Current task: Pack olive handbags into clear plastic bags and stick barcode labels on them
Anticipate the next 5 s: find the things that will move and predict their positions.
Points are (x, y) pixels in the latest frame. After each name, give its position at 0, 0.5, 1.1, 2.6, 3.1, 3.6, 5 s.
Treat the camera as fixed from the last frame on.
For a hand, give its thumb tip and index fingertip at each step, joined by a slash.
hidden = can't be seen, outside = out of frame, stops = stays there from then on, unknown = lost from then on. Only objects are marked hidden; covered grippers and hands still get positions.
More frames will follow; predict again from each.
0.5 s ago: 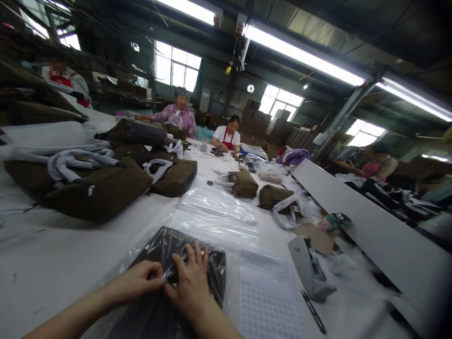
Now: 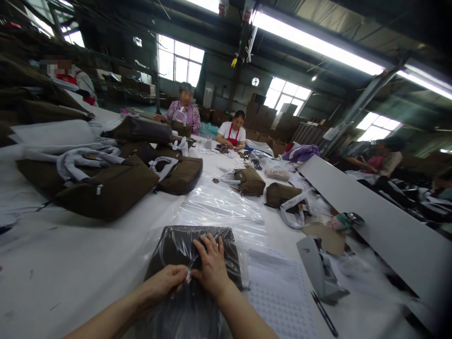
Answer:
olive handbag in clear plastic bag: (194, 266) (196, 274) (194, 286) (186, 301) (189, 286) (183, 286) (176, 306)
left hand: (194, 265)/(187, 285) outside (158, 273)/(148, 288) unknown
right hand: (192, 269)/(193, 241) outside (192, 313)/(187, 305) (151, 304)/(159, 285) (124, 333)/(141, 318) (124, 318)/(133, 308) (184, 284)/(186, 284)

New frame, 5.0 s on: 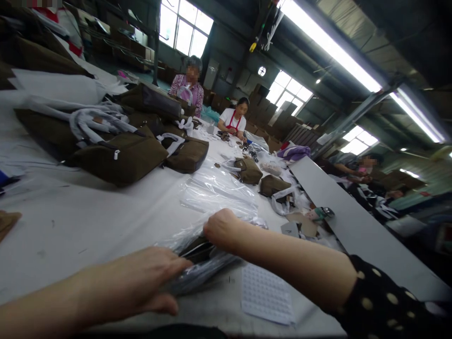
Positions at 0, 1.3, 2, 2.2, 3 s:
olive handbag in clear plastic bag: (205, 250) (215, 263) (210, 254) stops
right hand: (211, 236)/(211, 237) (201, 279)/(197, 265) (188, 284)/(193, 285) (188, 282)/(189, 276) (186, 292)/(186, 268)

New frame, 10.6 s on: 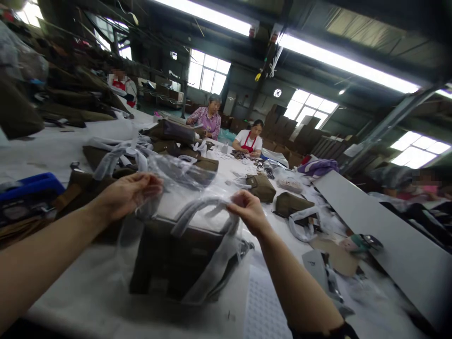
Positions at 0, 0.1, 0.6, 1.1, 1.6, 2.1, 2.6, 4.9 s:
olive handbag in clear plastic bag: (184, 252) (186, 237) (195, 239) (195, 243) (197, 245) (199, 243) (201, 242) (202, 238)
left hand: (153, 179)/(155, 182) (155, 164)/(156, 166) (153, 295)/(159, 307) unknown
right hand: (226, 207)/(233, 203) (232, 198)/(239, 193) (224, 297)/(215, 279) (205, 319)/(199, 318) (212, 300)/(208, 297) (202, 311)/(197, 326) (200, 317)/(194, 333) (321, 287)/(326, 299)

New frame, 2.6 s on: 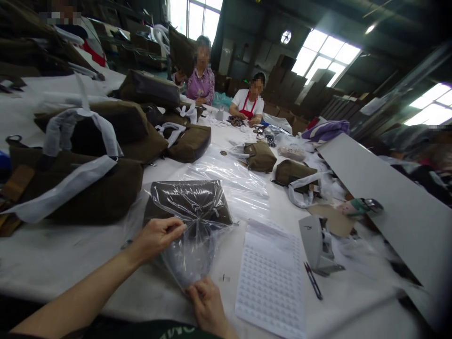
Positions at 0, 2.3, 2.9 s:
left hand: (185, 227)/(183, 232) (186, 230)/(186, 217) (181, 229)/(179, 215)
right hand: (190, 285)/(186, 298) (316, 252)/(319, 262) (183, 212)/(185, 209)

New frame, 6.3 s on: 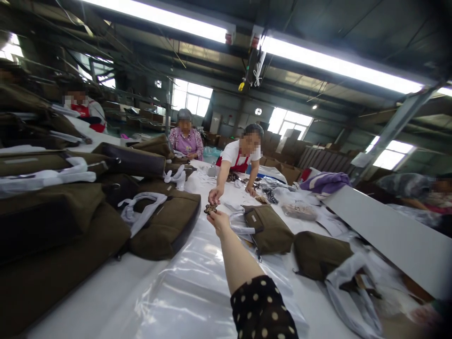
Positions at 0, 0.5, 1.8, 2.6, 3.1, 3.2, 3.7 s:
leopard-print bear charm: (210, 209) outside hidden hidden hidden hidden hidden
right hand: (210, 209)/(212, 208) outside unknown

